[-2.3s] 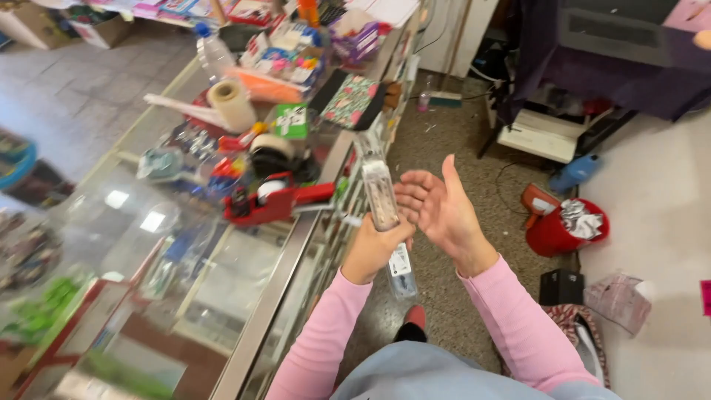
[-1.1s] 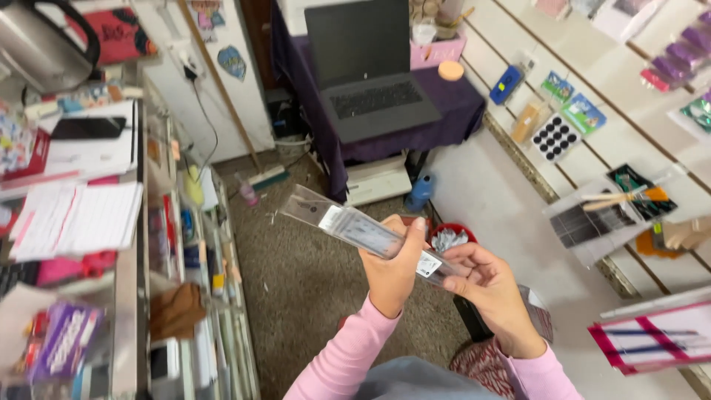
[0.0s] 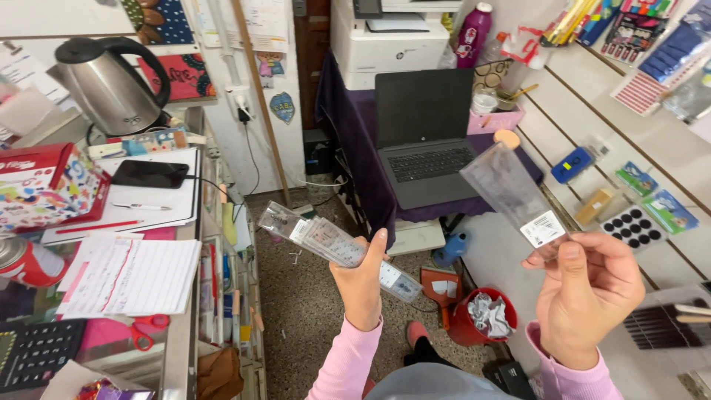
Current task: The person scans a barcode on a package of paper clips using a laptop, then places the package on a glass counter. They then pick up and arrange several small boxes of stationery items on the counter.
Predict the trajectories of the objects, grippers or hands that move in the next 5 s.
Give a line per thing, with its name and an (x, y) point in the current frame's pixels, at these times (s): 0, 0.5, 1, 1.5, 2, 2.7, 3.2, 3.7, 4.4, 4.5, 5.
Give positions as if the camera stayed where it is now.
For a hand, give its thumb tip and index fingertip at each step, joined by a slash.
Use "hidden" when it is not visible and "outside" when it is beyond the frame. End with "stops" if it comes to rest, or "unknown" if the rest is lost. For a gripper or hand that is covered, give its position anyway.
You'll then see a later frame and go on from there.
bundle of long clear plastic packages: (337, 248) (345, 222) (352, 194) (321, 151) (342, 172) (368, 177) (406, 167) (418, 166) (428, 169) stops
single clear plastic package with white label: (517, 200) (397, 206) hidden hidden hidden hidden hidden hidden hidden hidden hidden
left hand: (382, 232)/(372, 262) (389, 216)/(384, 229) (379, 187)/(382, 192) (339, 146)/(331, 136) (366, 170)/(352, 166) (387, 181)/(382, 189) (418, 164)/(418, 176) (430, 162)/(431, 174) (439, 165)/(443, 177) stops
right hand: (572, 245)/(574, 242) (442, 240)/(439, 230) (413, 215)/(410, 213) (429, 193)/(443, 184) (386, 171)/(365, 183) (378, 215)/(388, 212) (440, 204)/(436, 194) (449, 204)/(455, 182) stops

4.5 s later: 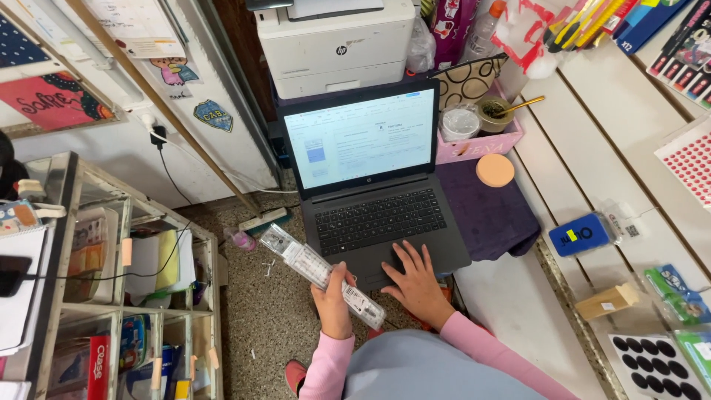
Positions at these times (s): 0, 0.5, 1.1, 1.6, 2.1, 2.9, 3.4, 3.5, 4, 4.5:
bundle of long clear plastic packages: (322, 276) (326, 278) (326, 280) (328, 278) (332, 276) (348, 286) (350, 293) (364, 293) (327, 295) (333, 290)
tan rubber band: hidden hidden hidden hidden hidden hidden (391, 284) (401, 283) (402, 275) (370, 280)
left hand: (342, 265)/(346, 289) (346, 269)/(348, 292) (346, 271)/(348, 294) (346, 268)/(349, 292) (350, 264)/(350, 287) (369, 276)/(368, 300) (370, 285)/(368, 303) (389, 291)/(383, 312) (341, 284)/(339, 304) (356, 283)/(351, 303)
right hand: (381, 288)/(382, 265) (382, 289)/(387, 260) (382, 289)/(388, 260) (383, 289)/(381, 263) (383, 287)/(379, 263) (378, 291)/(374, 292) (404, 271)/(408, 282) (412, 263)/(418, 277) (436, 242)/(464, 271) (384, 286)/(383, 266)

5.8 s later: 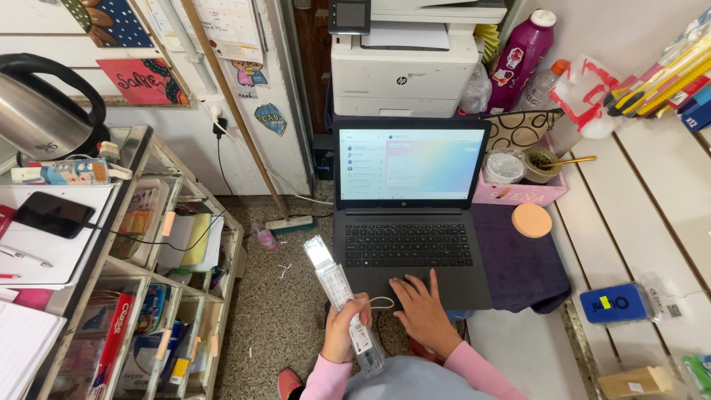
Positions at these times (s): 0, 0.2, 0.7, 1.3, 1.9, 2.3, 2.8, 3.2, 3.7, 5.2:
bundle of long clear plastic packages: (344, 304) (341, 305) (346, 305) (345, 306) (345, 306) (344, 303) (342, 300) (340, 299) (339, 301) (332, 320)
tan rubber band: (380, 302) (378, 303) (381, 304) (381, 305) (382, 305) (380, 302) (379, 299) (376, 296) (370, 306) (448, 286)
left hand: (367, 299)/(360, 324) (364, 301)/(355, 323) (368, 301)/(361, 324) (368, 302)/(360, 326) (369, 302)/(361, 326) (367, 299)/(359, 322) (366, 295)/(357, 317) (363, 294)/(356, 317) (360, 297)/(353, 319) (342, 304)/(346, 322)
right hand: (395, 311)/(391, 281) (409, 314)/(410, 292) (397, 312)/(401, 282) (395, 312)/(396, 277) (395, 312)/(402, 283) (394, 312)/(402, 279) (394, 312)/(402, 277) (394, 311)/(401, 270) (374, 304)/(373, 309) (404, 289)/(420, 250)

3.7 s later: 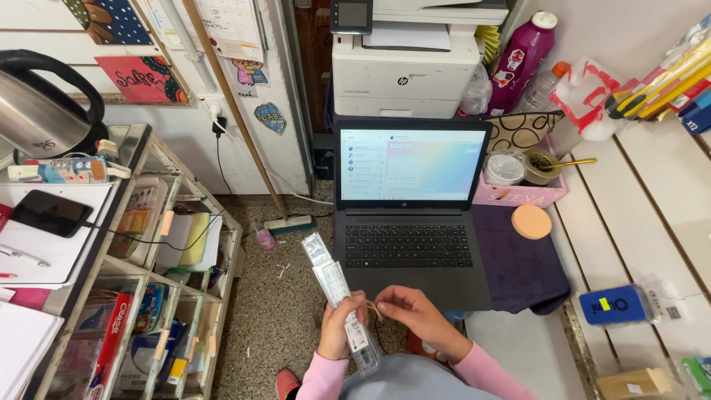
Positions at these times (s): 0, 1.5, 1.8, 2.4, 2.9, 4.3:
bundle of long clear plastic packages: (341, 301) (334, 320) stops
tan rubber band: (372, 307) (451, 286) (431, 303) stops
left hand: (362, 297)/(356, 319) (344, 304)/(348, 323) (349, 307)/(353, 327) stops
right hand: (377, 305)/(375, 310) (407, 290)/(422, 250) (394, 315)/(403, 274) (395, 314)/(401, 275) (395, 313)/(401, 275) (397, 311)/(406, 287)

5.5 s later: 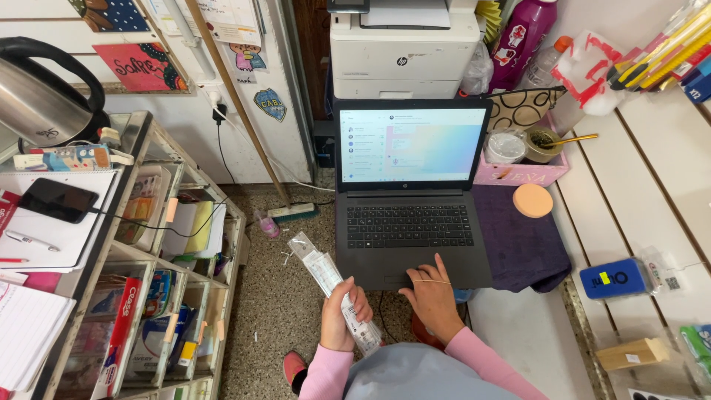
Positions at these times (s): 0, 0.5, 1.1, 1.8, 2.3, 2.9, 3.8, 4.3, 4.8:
bundle of long clear plastic packages: (334, 292) (335, 293) (338, 293) (394, 286) (378, 282) (321, 297) (222, 344) (236, 367) (273, 373)
tan rubber band: (432, 281) (429, 282) (430, 281) hidden hidden hidden (303, 376) outside (328, 386)
left hand: (353, 280)/(351, 300) (354, 281)/(352, 302) (356, 280)/(354, 302) (421, 307)/(408, 317) (405, 293)/(388, 304) (361, 283)/(350, 303) (256, 333)/(242, 364) (264, 355)/(252, 390) (303, 378)/(314, 371)
right hand: (399, 289)/(408, 271) (400, 289)/(405, 267) (406, 285)/(406, 263) (383, 273)/(361, 264) (347, 269)/(342, 267) (355, 286)/(346, 293) (270, 397)/(276, 386) outside (318, 389)/(308, 350)

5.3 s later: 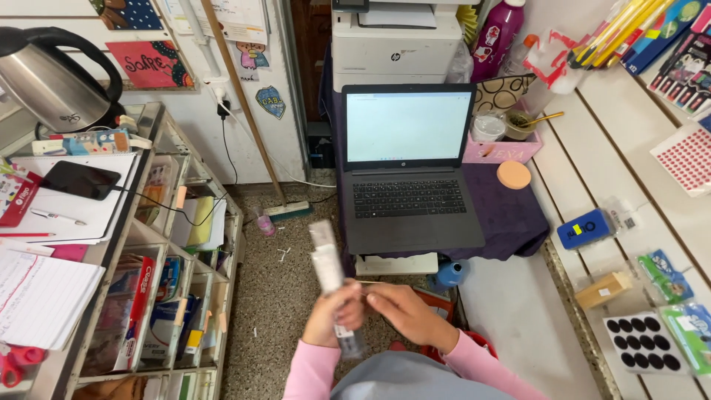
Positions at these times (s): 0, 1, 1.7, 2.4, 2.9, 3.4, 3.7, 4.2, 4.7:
bundle of long clear plastic packages: (336, 288) (386, 284) (397, 294) (339, 291) (350, 281) (407, 286) (414, 288) (407, 296) (377, 287)
tan rubber band: (369, 283) (424, 249) (403, 291) (358, 292) (384, 276) (433, 281) (435, 275) (393, 307) (369, 310)
left hand: (358, 289)/(356, 294) (394, 296)/(389, 308) (382, 306)/(374, 309) (365, 293)/(359, 304) (371, 283)/(378, 295) (406, 298)/(390, 308) (410, 301)/(394, 307) (407, 307)/(396, 319) (402, 315)/(394, 304)
right hand: (366, 297)/(356, 309) (411, 259)/(414, 236) (399, 304)/(402, 288) (381, 295)/(382, 297) (412, 257)/(391, 246) (428, 280)/(417, 247) (440, 257)/(427, 248) (404, 258)/(401, 239) (368, 308)/(358, 301)

